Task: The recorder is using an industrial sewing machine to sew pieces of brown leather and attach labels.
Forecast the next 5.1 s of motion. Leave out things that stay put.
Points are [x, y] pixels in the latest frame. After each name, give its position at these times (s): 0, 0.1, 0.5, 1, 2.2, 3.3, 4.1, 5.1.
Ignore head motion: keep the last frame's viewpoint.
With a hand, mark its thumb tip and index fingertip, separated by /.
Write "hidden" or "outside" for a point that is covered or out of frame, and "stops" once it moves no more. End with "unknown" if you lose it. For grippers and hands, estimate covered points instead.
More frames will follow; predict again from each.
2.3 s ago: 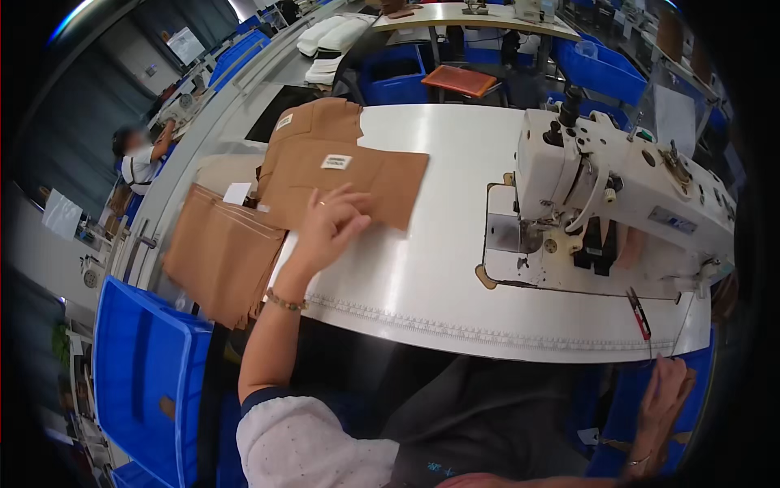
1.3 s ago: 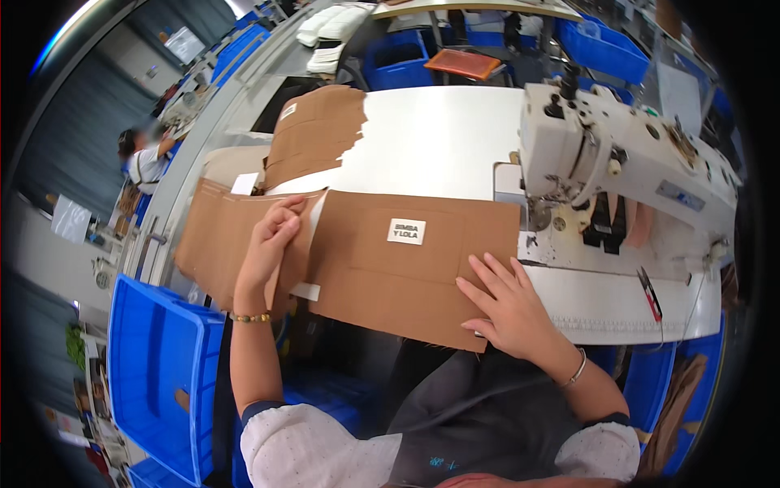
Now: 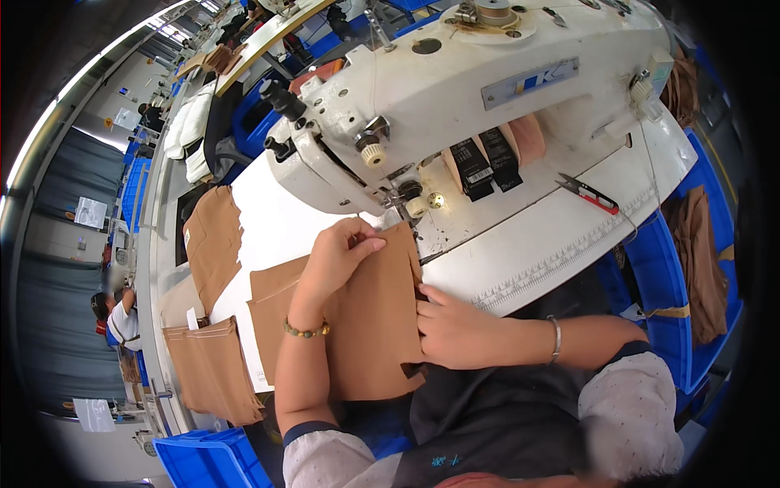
brown fabric panel with white stitching: [347, 323] [345, 326] [356, 319] [355, 310] [354, 312] [357, 314] [356, 316] [353, 322]
left hand: [382, 245]/[367, 242] [382, 252]/[365, 254] [387, 256]/[366, 259] [388, 242]/[390, 235] [387, 236]/[384, 242] [388, 240]/[383, 241] [399, 258]/[391, 254] [397, 256]/[391, 258]
right hand: [420, 357]/[412, 339] [428, 339]/[424, 324] [403, 240]/[408, 243] [403, 238]/[407, 246] [405, 246]/[409, 253] [413, 247]/[415, 252] [416, 256]/[414, 253] [411, 263]/[417, 254]

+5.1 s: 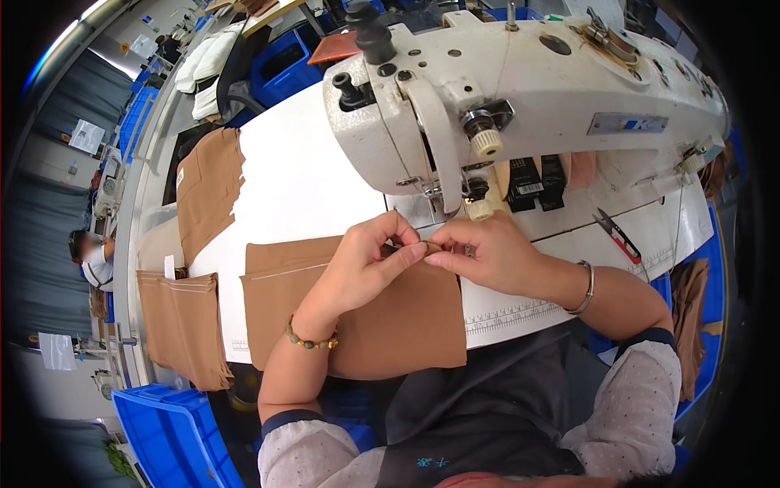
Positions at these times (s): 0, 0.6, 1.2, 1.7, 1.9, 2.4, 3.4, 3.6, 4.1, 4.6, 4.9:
brown fabric panel with white stitching: [363, 317] [363, 316] [352, 349] [260, 345] [343, 326] [351, 296] [361, 286] [361, 287] [365, 290] [368, 296] [347, 290]
left hand: [418, 250]/[410, 250] [417, 250]/[418, 247] [326, 270]/[329, 275] [261, 236]/[267, 235] [406, 230]/[406, 228] [424, 218]/[423, 220] [423, 202]/[421, 188] [422, 200]/[420, 186] [419, 204]/[412, 192] [392, 225]/[375, 214] [424, 256]/[428, 226]
right hand: [433, 262]/[440, 253] [430, 261]/[442, 257] [418, 333]/[432, 321] [300, 361]/[323, 356] [406, 340]/[433, 334] [452, 256]/[449, 249] [462, 239]/[465, 236] [461, 238]/[449, 225] [462, 246]/[454, 236] [462, 291]/[451, 276] [458, 296]/[460, 280]

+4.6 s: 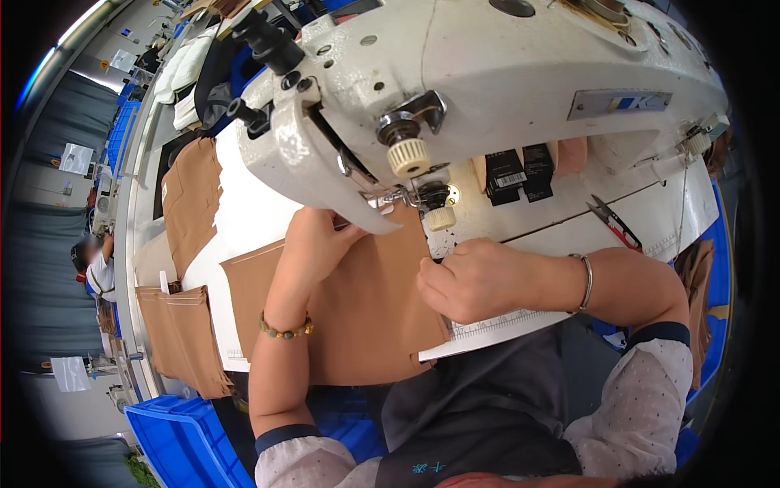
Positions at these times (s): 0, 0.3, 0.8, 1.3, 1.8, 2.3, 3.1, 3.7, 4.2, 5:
brown fabric panel with white stitching: [344, 305] [318, 302] [314, 292] [305, 279] [301, 287] [289, 286] stops
black care label: hidden hidden hidden hidden [499, 177] [434, 251] [433, 260] [416, 272] [406, 237] [407, 246]
black care label: hidden hidden hidden hidden hidden hidden [537, 163] [435, 240] [410, 231] [410, 243]
left hand: [370, 225]/[352, 213] [403, 256]/[405, 225] [407, 253]/[414, 229] [393, 242]/[403, 223] [396, 241]/[406, 230] [448, 251]/[452, 248] [433, 249]/[431, 251] [428, 258]/[428, 241] [377, 246]/[379, 210] [390, 254]/[389, 239]
right hand: [447, 290]/[434, 275] [442, 296]/[444, 280] [448, 277]/[436, 263] [437, 273]/[442, 265] [517, 189]/[515, 176] [457, 302]/[457, 293] [550, 174]/[548, 167] [448, 289]/[460, 275] [445, 236]/[450, 219] [447, 246]/[447, 234]

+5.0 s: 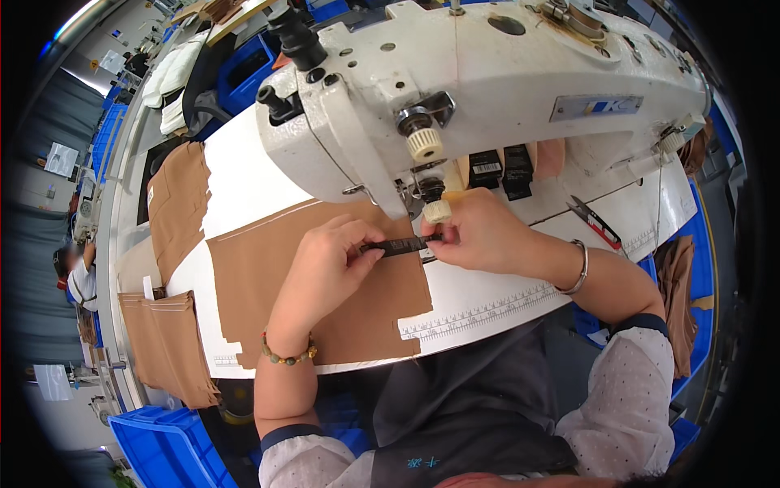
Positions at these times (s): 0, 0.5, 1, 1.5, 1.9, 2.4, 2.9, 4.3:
brown fabric panel with white stitching: [286, 278] [286, 278] [286, 278] [313, 280] [309, 283] [286, 270] [271, 259] [247, 255]
black care label: [396, 248] [397, 250] [377, 268] [390, 268] [399, 268] [409, 267] [386, 245] [375, 242]
black care label: [399, 245] [399, 248] [384, 266] [395, 266] [403, 266] [412, 267] [390, 243] [377, 241]
left hand: [380, 257]/[379, 242] [382, 260]/[382, 245] [381, 275]/[375, 264] [442, 381]/[443, 375] [462, 382]/[464, 378] [406, 274]/[403, 268] [384, 237]/[379, 233] [361, 248]/[335, 218]
right hand: [435, 246]/[434, 236] [435, 251]/[436, 241] [436, 300]/[427, 280] [426, 304]/[413, 296] [411, 294]/[413, 288] [418, 247]/[416, 238] [443, 223]/[452, 221] [431, 256]/[415, 248]

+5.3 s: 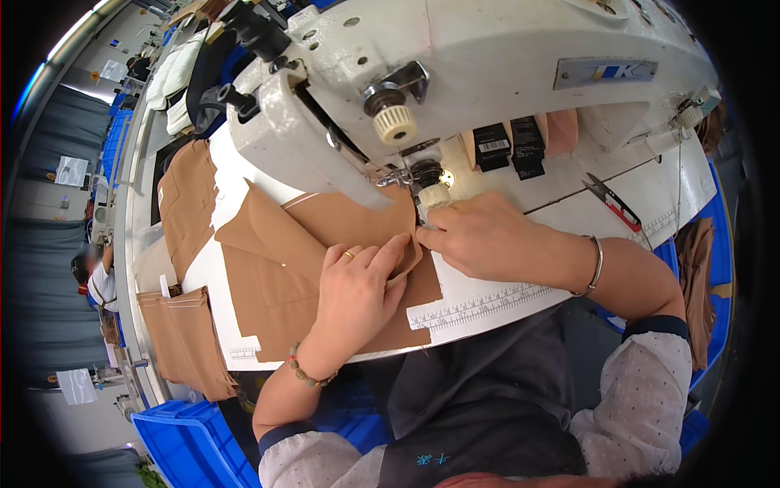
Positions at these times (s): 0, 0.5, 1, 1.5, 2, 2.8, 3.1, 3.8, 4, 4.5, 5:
brown fabric panel with white logo patch: [292, 305] [294, 301] [290, 306] [286, 293] [277, 272] [279, 275] [278, 273] [262, 238] [264, 238] hidden hidden
brown fabric panel with white stitching: [311, 232] [315, 231] [314, 234] [304, 223] [296, 208] [308, 217] [307, 219] [271, 203] [270, 203] [310, 245] [335, 279]
left hand: [395, 273]/[402, 238] [404, 261]/[411, 239] [407, 269]/[419, 240] [408, 252]/[417, 222] [395, 236]/[398, 212] [398, 265]/[410, 245] [399, 272]/[414, 250] [364, 211]/[384, 197] [365, 205]/[373, 198] [319, 224]/[309, 206] [367, 318]/[375, 295]
right hand: [445, 245]/[427, 235] [446, 243]/[425, 235] [443, 237]/[417, 225] [445, 222]/[424, 209] [446, 215]/[424, 200] [446, 244]/[425, 240] [454, 253]/[434, 251] [438, 217]/[435, 212] [439, 216]/[437, 212] [406, 280]/[386, 262] [417, 283]/[405, 249]

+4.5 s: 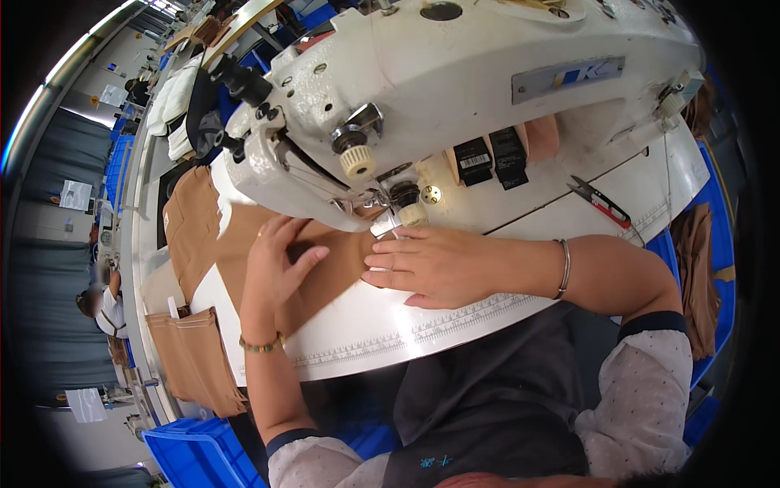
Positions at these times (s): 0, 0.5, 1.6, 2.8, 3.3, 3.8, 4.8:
brown fabric panel with white stitching: [311, 262] [336, 294] [357, 317] [345, 306] [357, 304] [369, 316] [376, 312]
left hand: [319, 242]/[308, 225] [366, 329]/[373, 307] [381, 237]/[371, 235] [415, 298]/[407, 260] [426, 390]/[429, 377] [441, 395]/[454, 384] [369, 401]/[356, 389]
right hand: [403, 292]/[383, 275] [414, 294]/[402, 263] [427, 272]/[416, 261] [439, 289]/[441, 274] [449, 360]/[463, 342] [469, 396]/[471, 400] [471, 401]/[479, 393]

